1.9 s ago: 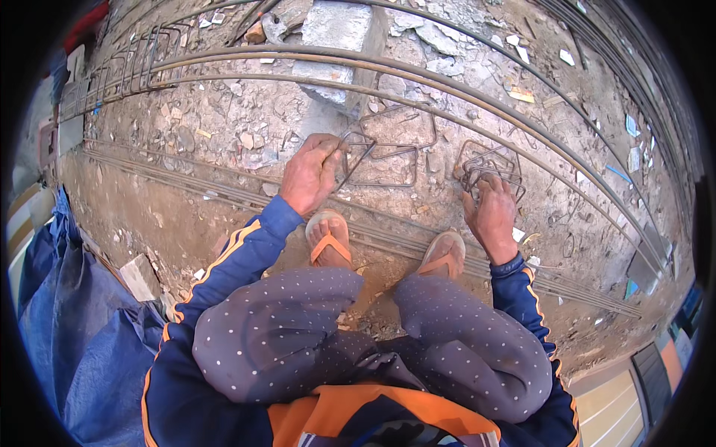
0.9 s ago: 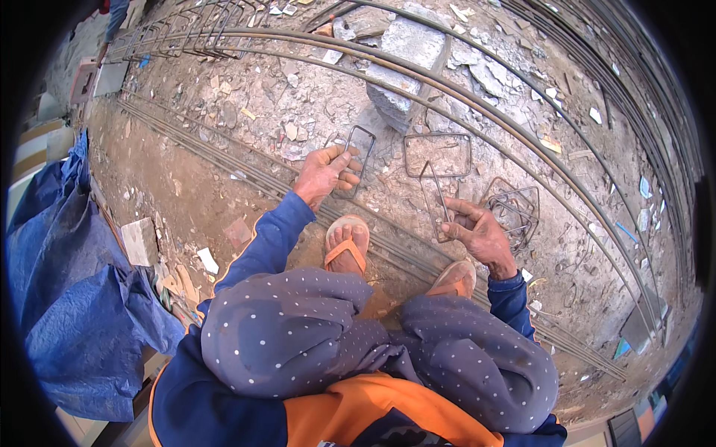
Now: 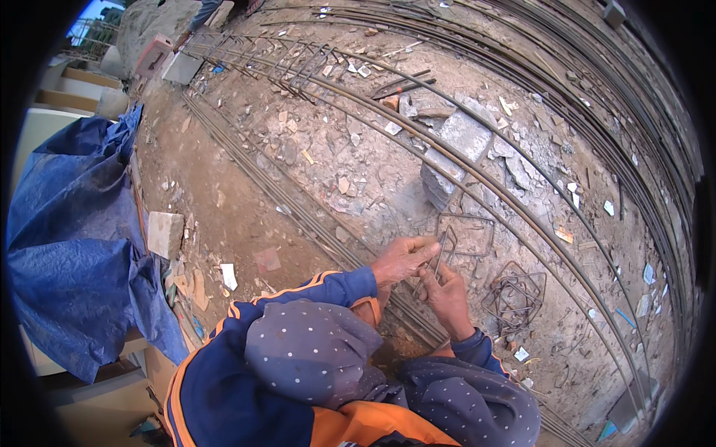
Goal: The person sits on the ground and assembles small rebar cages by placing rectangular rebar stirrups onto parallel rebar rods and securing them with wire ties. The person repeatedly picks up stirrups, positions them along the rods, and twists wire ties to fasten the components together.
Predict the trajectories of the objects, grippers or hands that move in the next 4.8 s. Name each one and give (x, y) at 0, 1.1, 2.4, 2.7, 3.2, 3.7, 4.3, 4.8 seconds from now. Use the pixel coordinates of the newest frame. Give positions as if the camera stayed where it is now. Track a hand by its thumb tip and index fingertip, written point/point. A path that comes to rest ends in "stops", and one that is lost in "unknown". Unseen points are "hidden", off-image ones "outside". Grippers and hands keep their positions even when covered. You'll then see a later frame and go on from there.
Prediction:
bunch of rectangular rebar stirrups: (431, 259) (423, 240) (419, 238) (422, 245) (408, 249) (410, 252) (406, 252) (403, 249)
rectangular rebar stirrup: (439, 263) (443, 257) (428, 266) (436, 261) (436, 256) (430, 253) (431, 251) (424, 253)
left hand: (435, 247)/(437, 245) (428, 229)/(425, 234) (432, 228)/(434, 226) (426, 220)/(430, 226) (417, 226)/(423, 230) (423, 233)/(426, 237) (420, 232)/(424, 234) (415, 227)/(417, 230)
right hand: (419, 271)/(418, 263) (444, 267)/(440, 265) (430, 278)/(429, 267) (438, 274)/(443, 260) (434, 274)/(439, 258) (426, 279)/(431, 259) stops

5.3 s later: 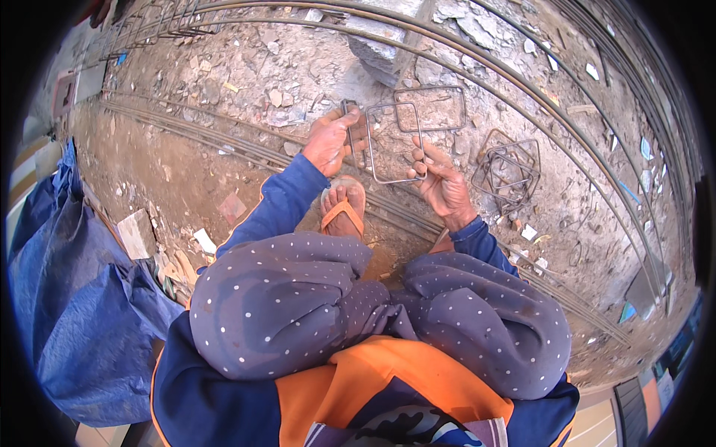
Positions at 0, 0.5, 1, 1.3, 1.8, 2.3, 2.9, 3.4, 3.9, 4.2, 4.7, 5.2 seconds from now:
bunch of rectangular rebar stirrups: (351, 134) (365, 143) (363, 141) (367, 140) (368, 143) (366, 138) (369, 141) (369, 143) (370, 144) (371, 141) (368, 146) (362, 145)
rectangular rebar stirrup: (430, 110) (430, 110) (421, 117) (421, 118) (392, 141) hidden hidden hidden hidden hidden hidden hidden
rectangular rebar stirrup: hidden hidden hidden hidden hidden (498, 169) (498, 169) (500, 172) (507, 189) (502, 186) (504, 184) (433, 158)
right hand: (430, 160)/(414, 138) (459, 126)/(468, 101) (451, 123)/(460, 99) (454, 124)/(463, 100) (407, 179)/(398, 163) (512, 163)/(515, 145) (512, 171)/(508, 151) (518, 176)/(513, 160) (512, 189)/(515, 166) (508, 192)/(513, 170) (519, 179)/(518, 162) (443, 198)/(427, 182)

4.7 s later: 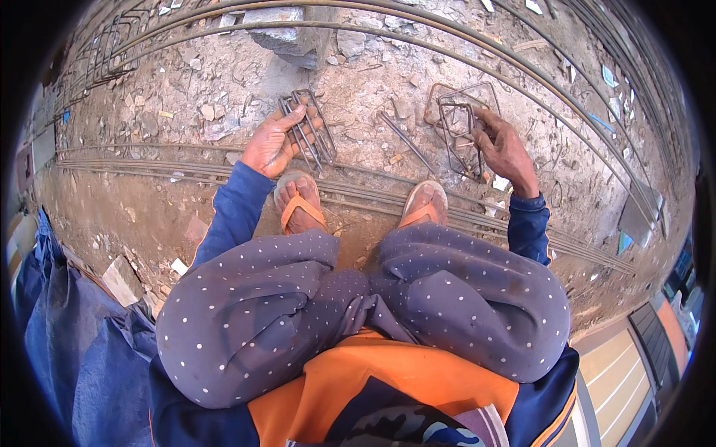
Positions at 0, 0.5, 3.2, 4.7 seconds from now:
bunch of rectangular rebar stirrups: (308, 131) (301, 132) (320, 123) (319, 118)
rectangular rebar stirrup: (461, 136) (374, 126) hidden hidden
rectangular rebar stirrup: hidden hidden (459, 115) (358, 103)
left hand: (300, 104)/(306, 99) (296, 105)/(304, 101) (329, 107)/(329, 105) (321, 96)/(328, 96)
right hand: (475, 127)/(471, 110) (394, 165)/(371, 153) (431, 116)/(435, 92) (383, 141)/(371, 122)

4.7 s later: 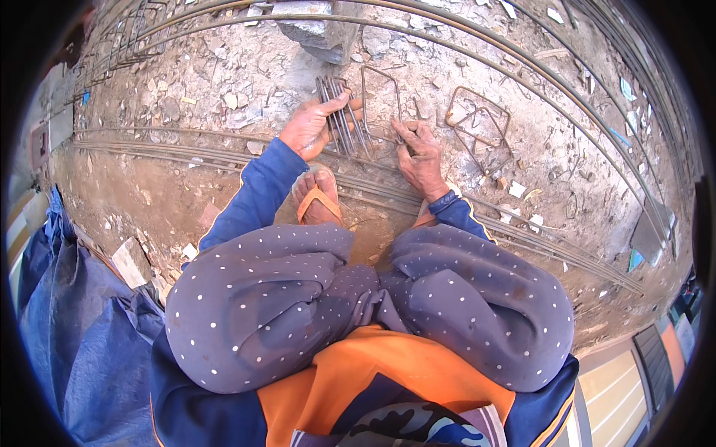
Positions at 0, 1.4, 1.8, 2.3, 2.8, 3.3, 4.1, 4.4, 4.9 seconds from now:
bunch of rectangular rebar stirrups: (342, 116) (347, 116) (343, 115) (343, 118) (344, 120) (343, 122) (344, 122) (354, 129) (364, 123)
rectangular rebar stirrup: (483, 142) (378, 123) (376, 107) hidden hidden hidden hidden hidden hidden
rectangular rebar stirrup: (478, 116) (478, 116) (478, 116) (478, 116) (434, 130) (383, 118) (382, 123) hidden hidden
left hand: (345, 94)/(352, 95) (363, 115)/(367, 109) (356, 107)/(360, 103) (352, 110)/(355, 104) (351, 107)/(358, 102) (355, 117)/(360, 108) (360, 121)/(366, 112) (363, 126)/(370, 121) (378, 128)/(383, 124)
right hand: (404, 143)/(393, 123) (410, 92)/(379, 129) (377, 139)/(376, 124) (451, 127)/(469, 87) (438, 147)/(445, 96) (404, 136)/(403, 86) (368, 158)/(366, 144) (376, 151)/(382, 126) (381, 152)/(394, 116)

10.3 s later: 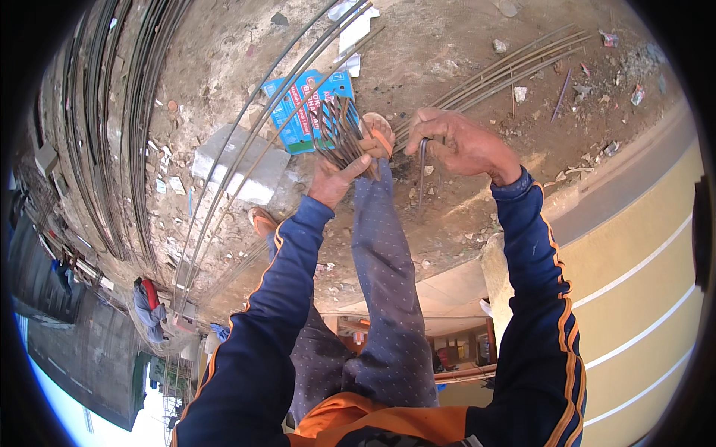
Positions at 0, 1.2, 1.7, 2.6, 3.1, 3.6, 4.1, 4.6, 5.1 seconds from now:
bunch of rectangular rebar stirrups: (343, 135) (373, 138) (398, 106) outside (368, 14) (313, 62) (271, 113) (248, 142) (241, 161)
left hand: (368, 158)/(369, 142) (386, 147)/(404, 143) (413, 106)/(418, 115) (346, 77)/(292, 38) (348, 80)/(295, 39) (302, 72)/(309, 73) (271, 103)/(285, 100) (247, 138)/(258, 127) (243, 161)/(252, 147)
right hand: (428, 146)/(413, 143) (380, 173)/(377, 164) (395, 132)/(393, 122) (402, 6)/(402, 6) (367, 27)/(374, 25) (312, 80)/(320, 74) (275, 131)/(282, 121) (324, 95)/(327, 95) (310, 69)/(263, 75)

